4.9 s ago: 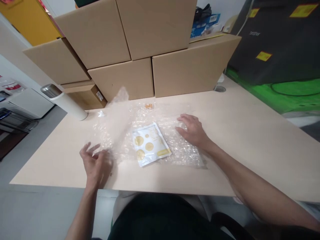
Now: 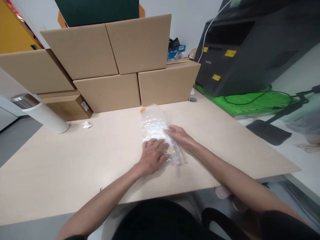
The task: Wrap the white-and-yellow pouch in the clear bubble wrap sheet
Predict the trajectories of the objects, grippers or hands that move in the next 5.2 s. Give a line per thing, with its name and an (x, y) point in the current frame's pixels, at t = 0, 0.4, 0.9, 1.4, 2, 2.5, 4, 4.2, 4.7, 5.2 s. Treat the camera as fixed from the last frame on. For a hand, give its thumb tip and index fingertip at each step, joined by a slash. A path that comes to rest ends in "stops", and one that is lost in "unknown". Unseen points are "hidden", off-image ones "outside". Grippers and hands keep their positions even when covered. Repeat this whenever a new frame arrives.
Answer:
white-and-yellow pouch: (158, 139) (154, 139) (152, 148) (148, 138) (147, 140) (147, 140) (145, 137) (144, 140) (149, 145) (150, 153)
clear bubble wrap sheet: (160, 135) (156, 134) (155, 152) (152, 143) (152, 146) (152, 148) (148, 142) (148, 145) (150, 145) (151, 151)
left hand: (168, 155)/(170, 146) (163, 152)/(164, 141) (127, 132)/(145, 133) (139, 134)/(132, 126) (145, 156)/(138, 128) (142, 159)/(137, 128) (133, 135)/(129, 136) (132, 132)/(133, 133) (134, 135)/(131, 127) (137, 139)/(134, 129)
right hand: (164, 129)/(166, 129) (153, 129)/(156, 128) (155, 127)/(156, 125) (148, 135)/(148, 124) (156, 154)/(149, 128) (160, 155)/(151, 127) (157, 131)/(155, 125) (157, 133)/(155, 127) (157, 128)/(151, 131) (158, 129)/(146, 136)

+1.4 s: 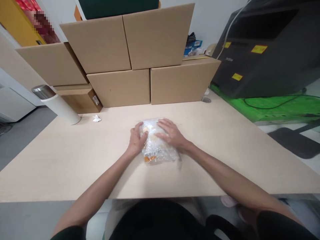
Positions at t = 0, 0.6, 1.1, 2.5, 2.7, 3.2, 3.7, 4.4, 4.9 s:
white-and-yellow pouch: (157, 137) (155, 138) (155, 138) (154, 134) (153, 137) (157, 143) (159, 151) (161, 147) (164, 144)
clear bubble wrap sheet: (159, 141) (158, 143) (158, 144) (155, 139) (155, 142) (157, 143) (159, 149) (161, 145) (165, 144)
left hand: (147, 132)/(140, 122) (152, 154)/(146, 126) (149, 156)/(145, 126) (142, 132)/(137, 132) (141, 129)/(142, 130) (143, 132)/(139, 124) (146, 137)/(142, 126) (176, 180)/(174, 142) (169, 156)/(172, 139)
right hand: (156, 133)/(157, 122) (163, 154)/(157, 126) (167, 155)/(160, 126) (167, 129)/(165, 123) (167, 132)/(164, 125) (167, 126)/(160, 130) (168, 128)/(154, 134) (175, 121)/(156, 126) (166, 130)/(157, 134)

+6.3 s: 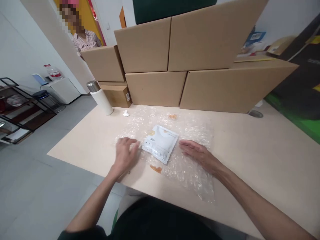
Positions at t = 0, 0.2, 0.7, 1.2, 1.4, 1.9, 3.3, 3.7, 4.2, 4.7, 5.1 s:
white-and-yellow pouch: (161, 143) (163, 145) (133, 136) (139, 145) (138, 145) (154, 137) (197, 137) (196, 136) (194, 153) (177, 141) (170, 138)
clear bubble wrap sheet: (170, 147) (170, 147) (170, 147) (173, 143) (175, 143) (174, 137) (200, 134) (199, 133) (197, 149) (179, 146) (173, 142)
left hand: (136, 143)/(136, 143) (148, 145)/(146, 148) (119, 137)/(117, 140) (127, 149)/(124, 152) (127, 150)/(125, 146) (152, 141)/(157, 141) (212, 155)/(211, 143) (209, 155)/(206, 140) (190, 138)/(188, 122) (166, 131)/(161, 124) (163, 132)/(160, 124)
right hand: (184, 146)/(179, 142) (184, 147)/(180, 144) (186, 147)/(183, 142) (199, 136)/(195, 130) (157, 146)/(154, 141) (160, 139)/(150, 141) (217, 137)/(215, 135) (198, 131)/(204, 132) (199, 141)/(200, 134) (182, 128)/(189, 129) (169, 137)/(169, 125)

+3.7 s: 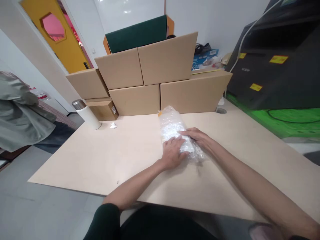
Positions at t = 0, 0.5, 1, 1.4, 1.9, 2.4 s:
white-and-yellow pouch: (176, 138) (173, 152) (158, 144) stops
clear bubble wrap sheet: (178, 135) (174, 148) (160, 148) stops
left hand: (188, 153)/(185, 140) (169, 140)/(166, 127) (148, 137)/(145, 132) (148, 138)/(145, 132) (154, 160)/(148, 134) (154, 159)/(149, 134)
right hand: (176, 133)/(182, 133) (174, 141)/(175, 135) (161, 132)/(167, 132) (153, 142)/(153, 132) (161, 158)/(157, 133) (161, 157)/(158, 134)

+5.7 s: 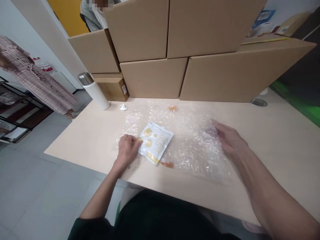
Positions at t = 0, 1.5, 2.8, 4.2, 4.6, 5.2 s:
white-and-yellow pouch: (155, 143) (154, 132) (194, 126) (172, 132) stops
clear bubble wrap sheet: (175, 140) (176, 127) (187, 121) (173, 134) (172, 136) (172, 142)
left hand: (140, 140)/(136, 143) (153, 141)/(157, 137) (207, 148)/(209, 134) (161, 122)/(159, 117) (166, 143)/(161, 120) (165, 150)/(161, 120)
right hand: (213, 119)/(216, 125) (157, 131)/(151, 137) (204, 138)/(202, 134) (174, 121)/(174, 115) (171, 138)/(174, 118) (173, 142)/(179, 117)

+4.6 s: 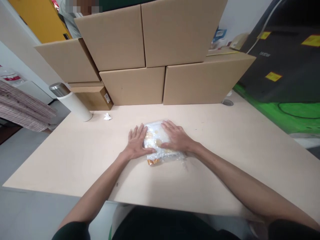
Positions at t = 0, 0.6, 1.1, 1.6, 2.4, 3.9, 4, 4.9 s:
white-and-yellow pouch: (158, 138) (158, 140) (161, 139) (162, 135) (129, 139) (116, 156) (116, 156) (122, 155)
clear bubble wrap sheet: (161, 142) (162, 150) (162, 143) (161, 138) (151, 144) (172, 150) stops
left hand: (155, 151)/(148, 127) (154, 158)/(148, 127) (158, 159)/(150, 128) (151, 138)/(156, 132) (120, 146)/(124, 141) (107, 175)/(105, 189) (99, 170)/(98, 177) (104, 164)/(106, 165)
right hand: (159, 145)/(160, 124) (161, 149)/(165, 123) (171, 132)/(169, 120) (178, 125)/(173, 120) (188, 124)/(187, 120) unknown

